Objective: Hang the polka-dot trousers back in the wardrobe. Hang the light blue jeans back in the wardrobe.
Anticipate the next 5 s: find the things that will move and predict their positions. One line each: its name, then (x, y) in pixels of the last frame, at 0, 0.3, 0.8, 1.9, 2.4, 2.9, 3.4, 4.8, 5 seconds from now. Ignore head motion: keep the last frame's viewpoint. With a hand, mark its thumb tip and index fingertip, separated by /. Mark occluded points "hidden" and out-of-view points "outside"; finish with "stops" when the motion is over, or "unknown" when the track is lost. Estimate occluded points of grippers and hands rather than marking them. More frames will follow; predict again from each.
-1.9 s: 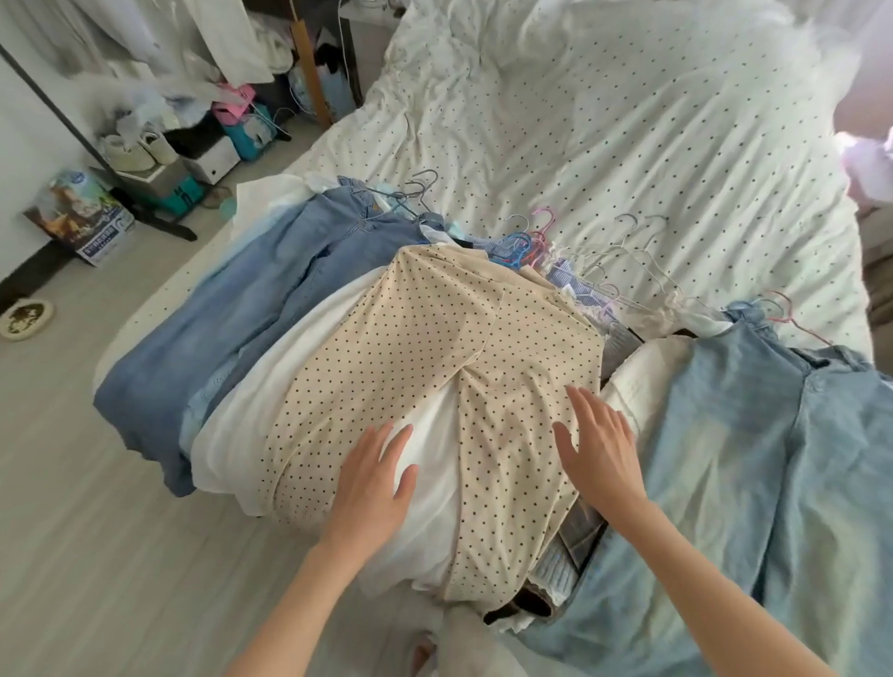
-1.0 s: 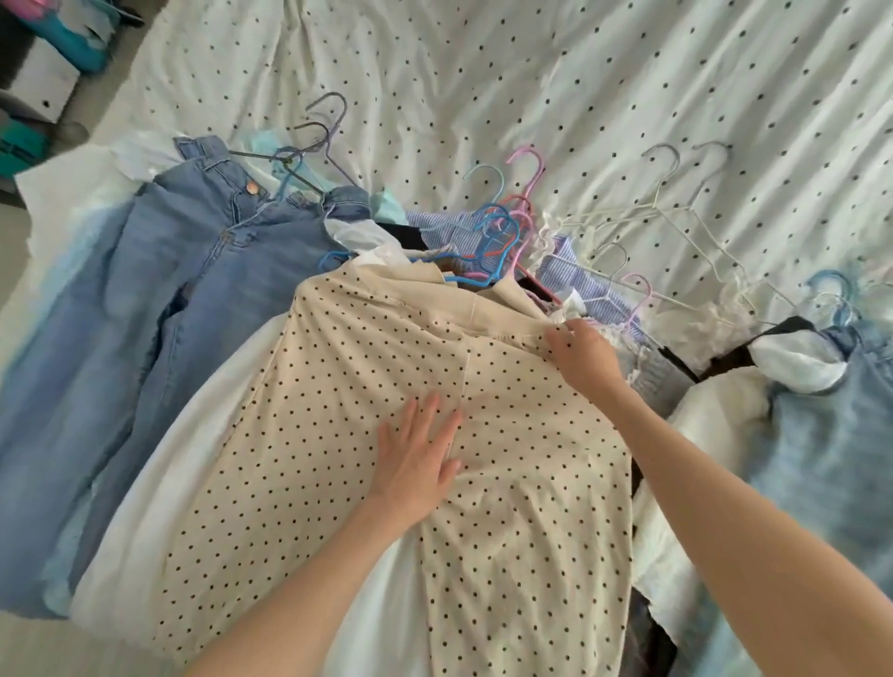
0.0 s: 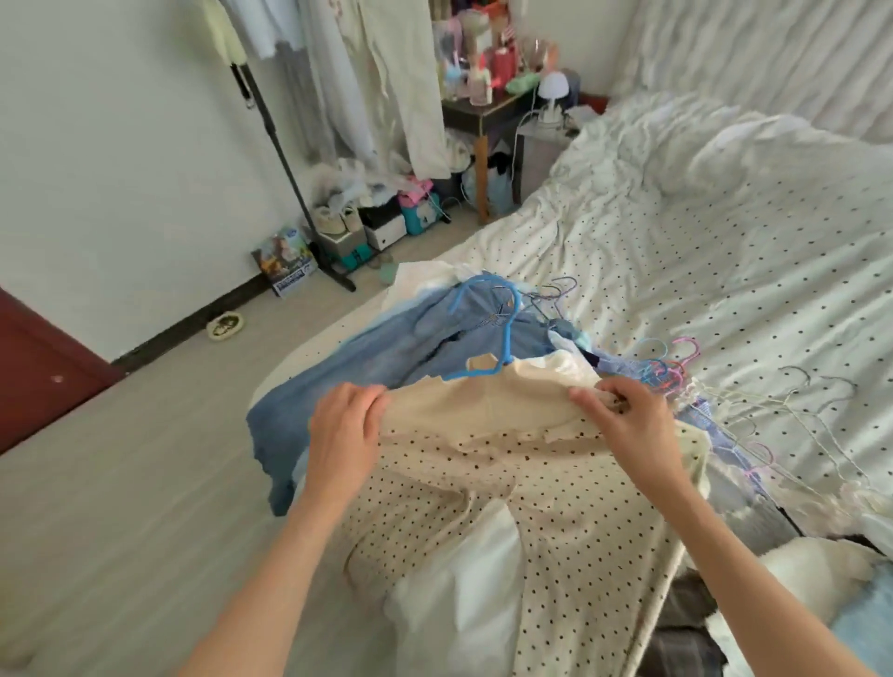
beige polka-dot trousers on a blue hanger: (502, 489) (437, 598) outside hidden hidden hidden hidden hidden hidden
left hand: (380, 394)/(387, 394) (214, 582)/(230, 582) outside unknown
right hand: (571, 389)/(590, 405) (438, 471)/(472, 476) outside unknown

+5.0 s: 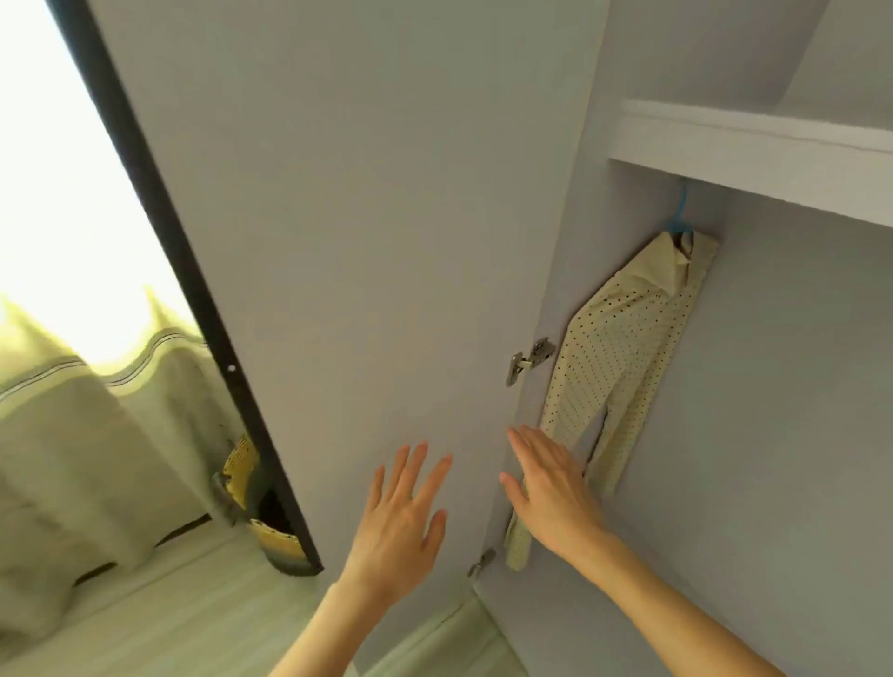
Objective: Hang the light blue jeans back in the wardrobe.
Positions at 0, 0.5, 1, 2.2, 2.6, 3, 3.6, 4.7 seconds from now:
left hand: (444, 508)/(448, 449) outside unknown
right hand: (504, 466)/(510, 419) outside outside outside unknown

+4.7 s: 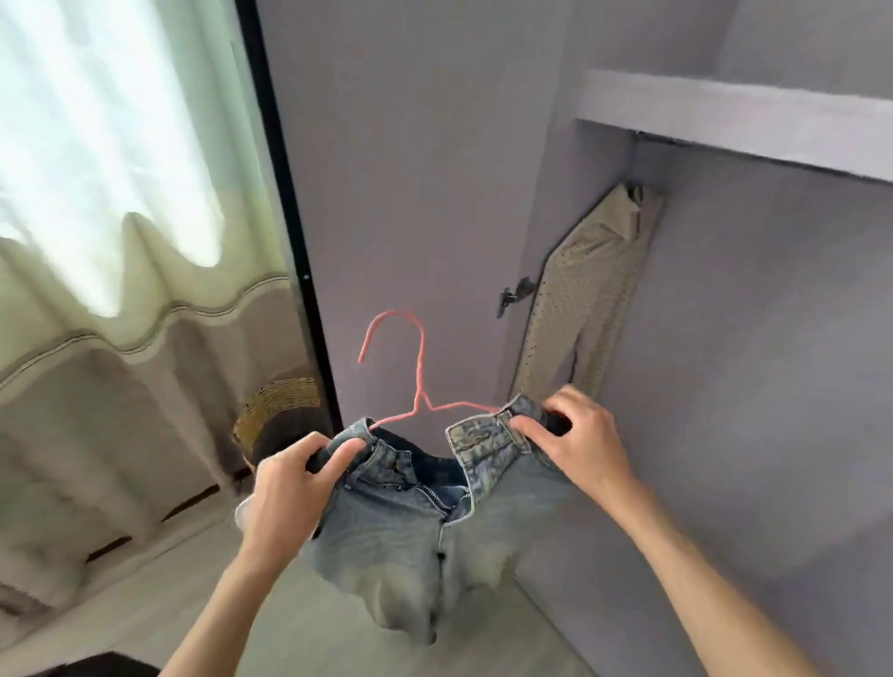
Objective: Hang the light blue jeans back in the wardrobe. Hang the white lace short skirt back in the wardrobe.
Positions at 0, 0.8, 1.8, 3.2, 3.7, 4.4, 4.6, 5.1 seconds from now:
light blue jeans on a pink hanger: (440, 544) (600, 458) (638, 351) (582, 348) stops
left hand: (359, 437)/(330, 474) (587, 276)/(587, 264) (647, 87)/(654, 65) (592, 177)/(599, 135) (490, 380)/(483, 353) outside outside outside
right hand: (507, 417)/(543, 428) (730, 342)/(758, 367) (694, 214)/(691, 221) (596, 218)/(611, 191) (530, 352)/(533, 321) outside/(184, 643) outside outside

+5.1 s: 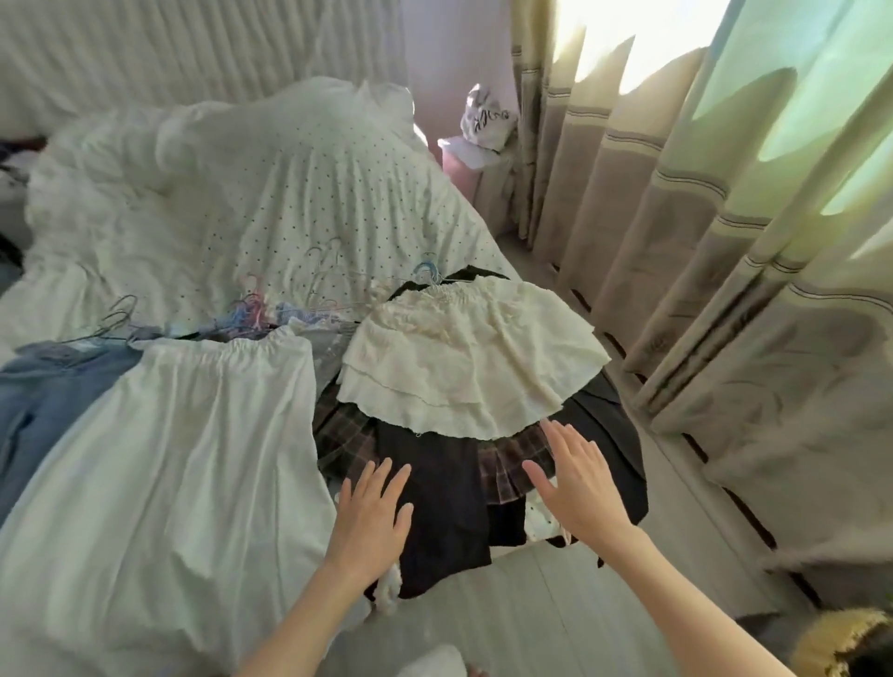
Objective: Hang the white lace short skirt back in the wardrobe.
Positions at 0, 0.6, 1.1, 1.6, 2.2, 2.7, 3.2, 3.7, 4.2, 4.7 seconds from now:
white lace short skirt on a mint hanger: (472, 356) (472, 356) (472, 356) (464, 357) (499, 368) (653, 613) outside outside hidden hidden
left hand: (407, 494)/(405, 452) (413, 325)/(409, 314) (404, 299)/(397, 289) (409, 289)/(402, 292) (490, 303)/(474, 304) (696, 481)/(664, 464) outside unknown
right hand: (526, 454)/(545, 410) (491, 292)/(502, 278) (490, 271)/(492, 268) (491, 288)/(502, 284) (598, 344)/(616, 342) outside unknown

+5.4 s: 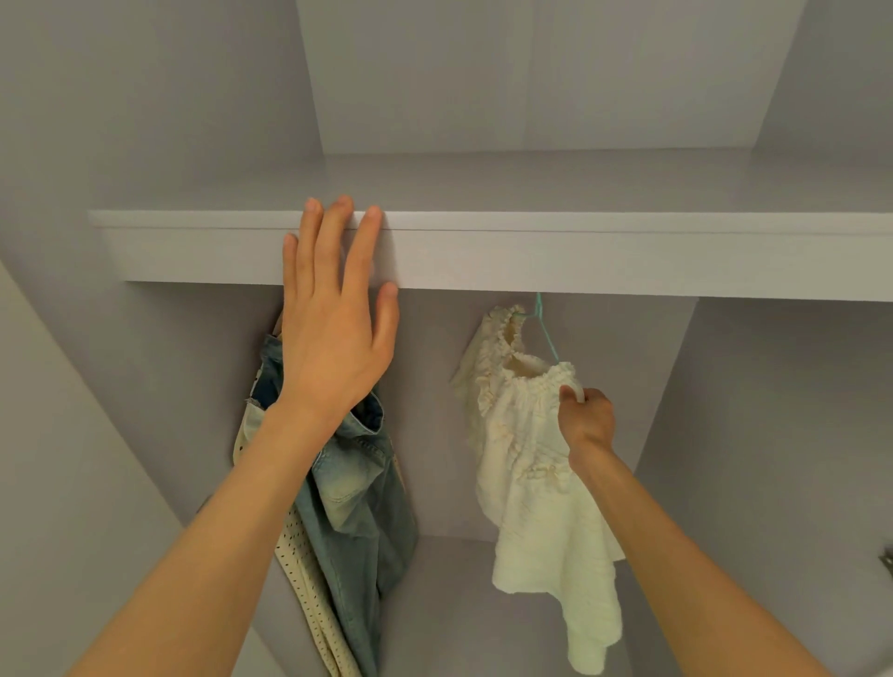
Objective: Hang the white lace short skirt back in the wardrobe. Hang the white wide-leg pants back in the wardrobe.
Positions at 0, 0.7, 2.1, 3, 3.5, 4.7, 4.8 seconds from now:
white lace short skirt on a mint hanger: (541, 482) (728, 515) (754, 517) (871, 549) hidden hidden hidden
left hand: (379, 275)/(364, 210) (416, 269)/(365, 209) (586, 343)/(633, 254) (599, 399)/(626, 309) outside unknown
right hand: (570, 387)/(569, 397) (743, 402)/(756, 412) (731, 428)/(745, 425) (777, 438)/(806, 406) outside/(381, 657) unknown

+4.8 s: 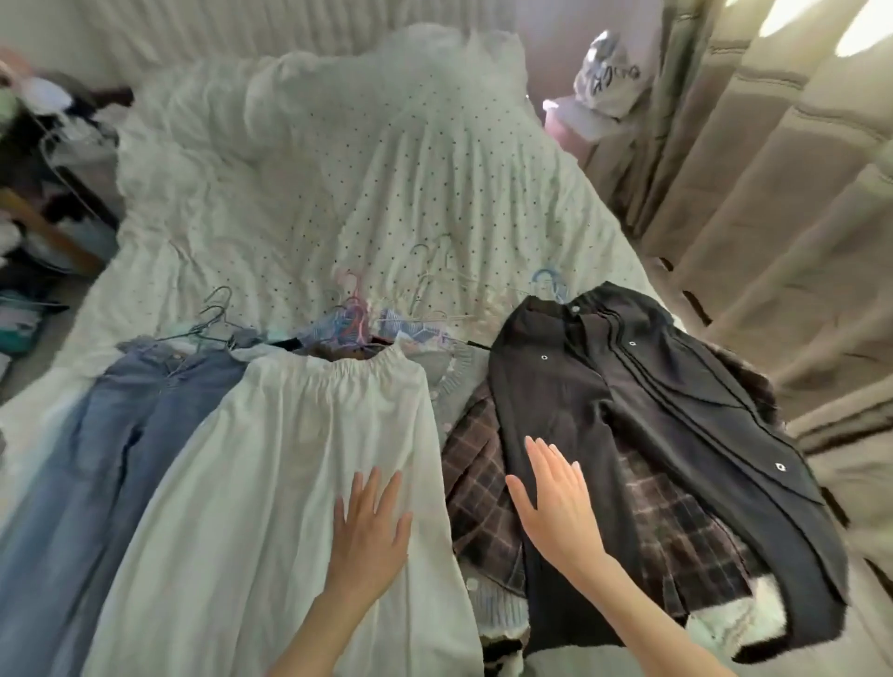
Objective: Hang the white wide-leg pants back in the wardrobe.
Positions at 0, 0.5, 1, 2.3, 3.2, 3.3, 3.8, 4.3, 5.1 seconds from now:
white wide-leg pants on a blue hanger: (300, 516) (300, 516) (324, 497) outside hidden hidden hidden hidden hidden
left hand: (405, 513)/(394, 462) (349, 454)/(346, 423) (341, 482)/(353, 453) outside unknown
right hand: (509, 470)/(527, 428) (409, 383)/(420, 369) (378, 356)/(398, 352) outside unknown

